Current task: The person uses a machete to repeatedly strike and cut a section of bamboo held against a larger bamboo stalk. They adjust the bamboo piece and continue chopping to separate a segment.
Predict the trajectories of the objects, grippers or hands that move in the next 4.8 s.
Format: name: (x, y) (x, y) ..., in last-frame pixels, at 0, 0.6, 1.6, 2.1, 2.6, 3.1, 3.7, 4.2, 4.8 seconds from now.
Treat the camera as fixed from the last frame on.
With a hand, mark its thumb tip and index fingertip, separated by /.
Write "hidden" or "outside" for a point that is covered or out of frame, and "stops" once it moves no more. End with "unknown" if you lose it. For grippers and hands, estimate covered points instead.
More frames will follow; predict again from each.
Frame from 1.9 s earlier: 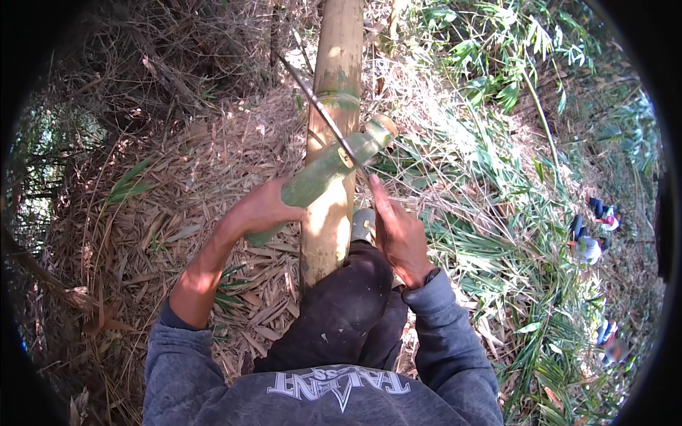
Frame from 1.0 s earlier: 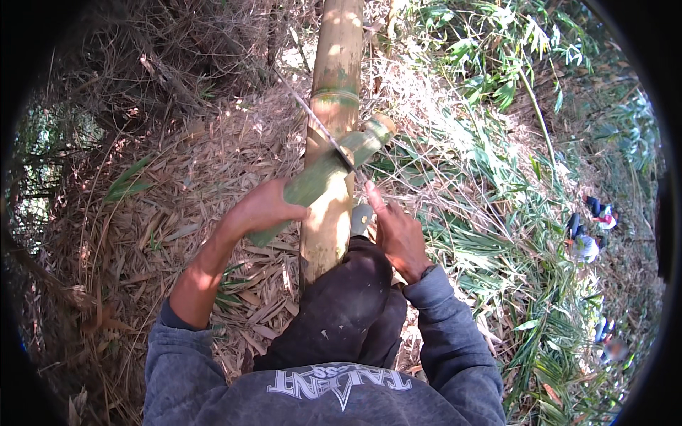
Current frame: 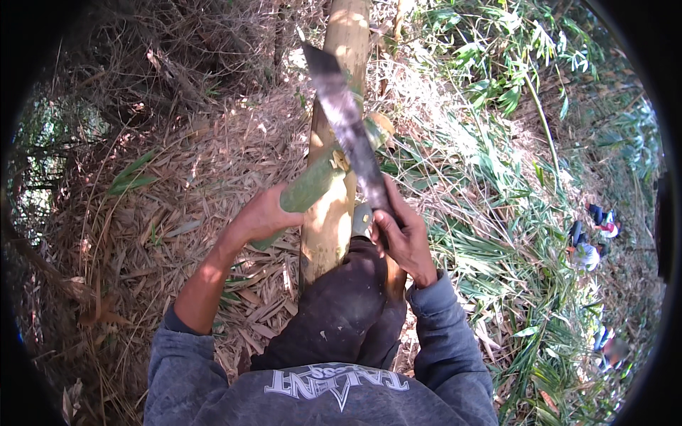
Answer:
machete with wooden handle: (360, 158) (353, 165) (349, 166) (378, 145) (355, 166) (367, 136) (365, 151) (344, 169) (337, 150)
right hand: (375, 215)/(382, 177) (377, 216)/(379, 177) (373, 232)/(370, 189) (389, 209)/(400, 172) (381, 213)/(382, 180) (385, 209)/(394, 172) (377, 213)/(386, 172) (378, 231)/(365, 196) (377, 231)/(372, 194)

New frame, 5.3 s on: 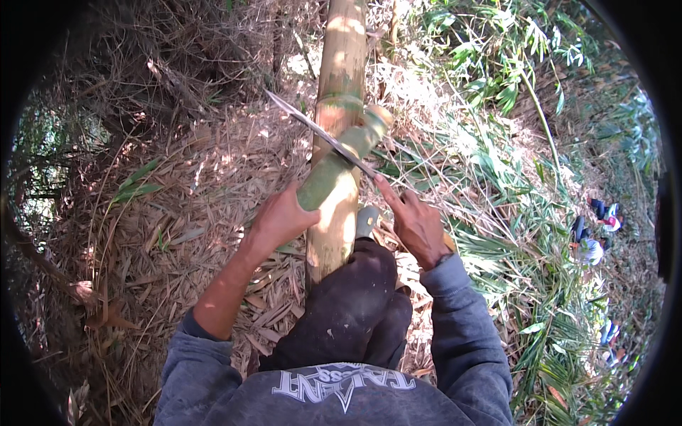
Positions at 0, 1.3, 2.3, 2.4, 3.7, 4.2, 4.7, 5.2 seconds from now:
short green bamboo tube: (330, 170) (328, 160) (325, 158) (325, 157) (388, 208) (468, 325) (444, 332) (448, 308)
machete with wooden handle: (357, 163) (449, 224) (422, 258) (422, 258) (503, 320) (492, 357) (476, 353) (452, 361)
left hand: (318, 213)/(304, 191) (297, 201)/(284, 179) (304, 201)/(288, 180) (305, 201)/(288, 180) (379, 273)/(371, 245) (407, 341)/(408, 317) (422, 367)/(420, 346) (450, 361)/(451, 323)
right hand: (402, 211)/(379, 178) (496, 274)/(476, 236) (452, 317)/(448, 265) (451, 317)/(448, 265) (490, 331)/(504, 305) (473, 363)/(466, 353) (455, 366)/(459, 349) (434, 376)/(440, 348)

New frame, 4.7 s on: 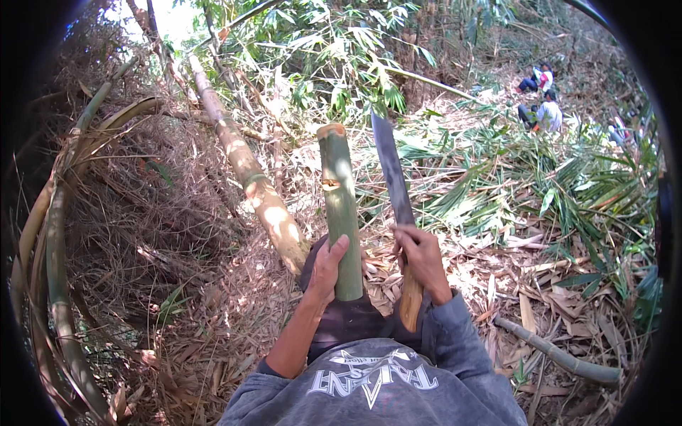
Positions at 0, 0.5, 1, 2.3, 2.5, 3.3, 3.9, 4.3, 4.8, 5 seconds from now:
short green bamboo tube: (341, 211) (329, 199) (320, 212) (312, 188) (295, 197) (298, 216) (334, 231) (340, 267) (296, 224) (278, 223)
machete with wooden handle: (403, 213) (395, 234) (395, 230) (314, 91) (297, 115) (395, 236) (405, 233) (398, 214) (372, 177) (337, 158)
left hand: (348, 238)/(357, 240) (353, 217)/(350, 208) (296, 198)/(283, 191) (319, 247)/(318, 216) (308, 192)/(295, 176) (259, 215)/(276, 206) (258, 240)/(289, 223) (261, 279)/(305, 279) (295, 269)/(279, 249) (279, 263)/(260, 247)
right hand: (398, 233)/(391, 224) (388, 251)/(385, 238) (399, 231)/(391, 237) (283, 97)/(297, 109) (252, 122)/(263, 123) (390, 237)/(403, 216) (403, 221)/(397, 230) (398, 224)/(393, 232) (370, 193)/(376, 163) (349, 195)/(355, 195)

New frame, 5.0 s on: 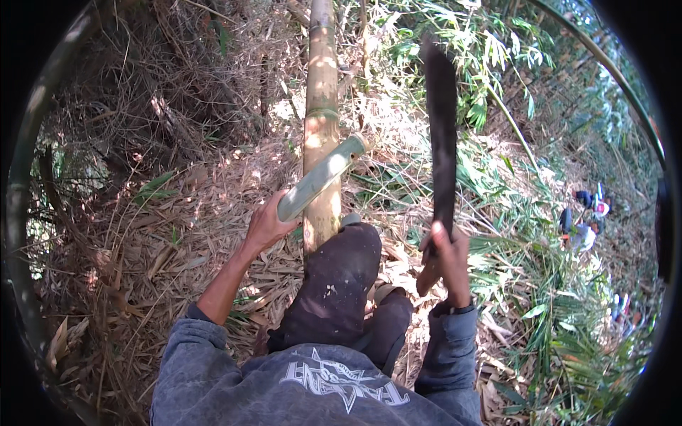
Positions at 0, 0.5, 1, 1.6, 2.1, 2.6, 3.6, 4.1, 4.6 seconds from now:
short green bamboo tube: (322, 178) (306, 175) (304, 181) (301, 180) (305, 170) (327, 158) (287, 178) stops
machete with wooden handle: (443, 176) (399, 163) (415, 214) (422, 237) (415, 236) (364, 183) (371, 183) (378, 191) (380, 199)
left hand: (297, 222)/(286, 190) (283, 193)/(292, 197) (278, 196)/(299, 202) (284, 202)/(284, 199) (297, 206)/(280, 189) (312, 188)/(301, 170) (240, 189)/(253, 190) (227, 182)/(238, 189) (236, 196)/(250, 217)
right hand: (430, 225)/(430, 225) (391, 221)/(391, 215) (405, 260)/(405, 261) (409, 277)/(409, 276) (406, 273)/(405, 275) (380, 220)/(381, 222) (384, 221)/(382, 223) (384, 230)/(382, 228) (385, 238)/(383, 237)

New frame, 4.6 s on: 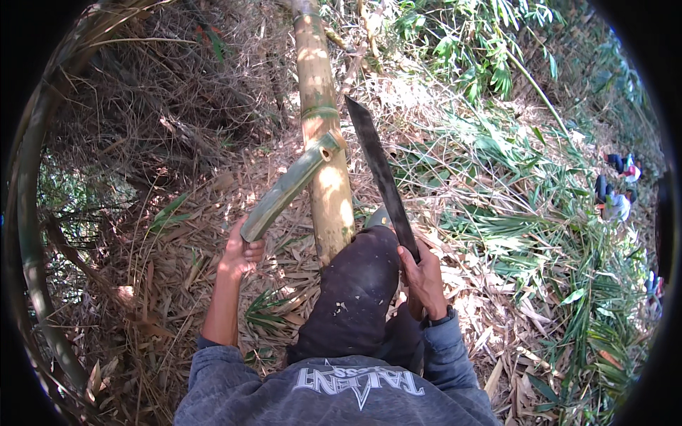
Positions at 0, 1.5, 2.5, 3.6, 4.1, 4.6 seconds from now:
short green bamboo tube: (290, 185) (307, 193) (317, 187) (306, 184) (281, 173) (265, 122)
machete with wooden handle: (393, 202) (388, 205) (404, 202) (409, 215) (413, 223) (429, 242)
left hand: (245, 214)/(261, 235) (266, 225)/(284, 226) (298, 225)/(307, 225) (276, 209)/(301, 213) (232, 206)/(251, 185) (250, 85)/(246, 80)
right hand: (401, 248)/(401, 245) (397, 248)/(397, 248) (410, 247)/(408, 249) (415, 257)/(414, 266) (417, 266)/(415, 273) (425, 284)/(422, 292)

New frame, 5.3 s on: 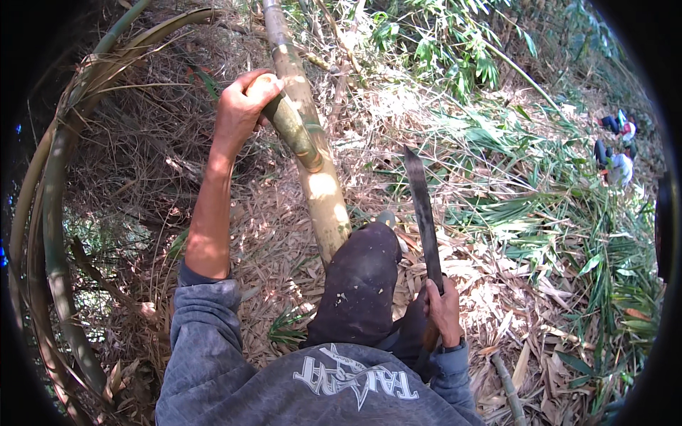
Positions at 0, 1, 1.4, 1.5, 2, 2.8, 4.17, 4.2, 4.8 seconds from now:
short green bamboo tube: (289, 124) (273, 128) (276, 128) (278, 127) (279, 127) (280, 128) (270, 155) (269, 160) (279, 223)
machete with wooden handle: (429, 245) (421, 250) (418, 250) (418, 250) (420, 250) (420, 251) (419, 248) (419, 247) (404, 244)
left hand: (280, 83)/(273, 75) (239, 80)/(237, 94) (245, 77)/(241, 90) (246, 77)/(243, 90) (248, 77)/(242, 90) (246, 77)/(240, 93) (228, 142)/(232, 128) (225, 151)/(230, 135) (253, 252)/(264, 252)
right hand: (428, 281)/(425, 287) (418, 283)/(415, 289) (415, 282)/(412, 287) (416, 282)/(412, 287) (417, 282)/(415, 291) (416, 283)/(414, 288) (417, 280)/(415, 287) (417, 279)/(415, 286) (407, 281)/(409, 289)

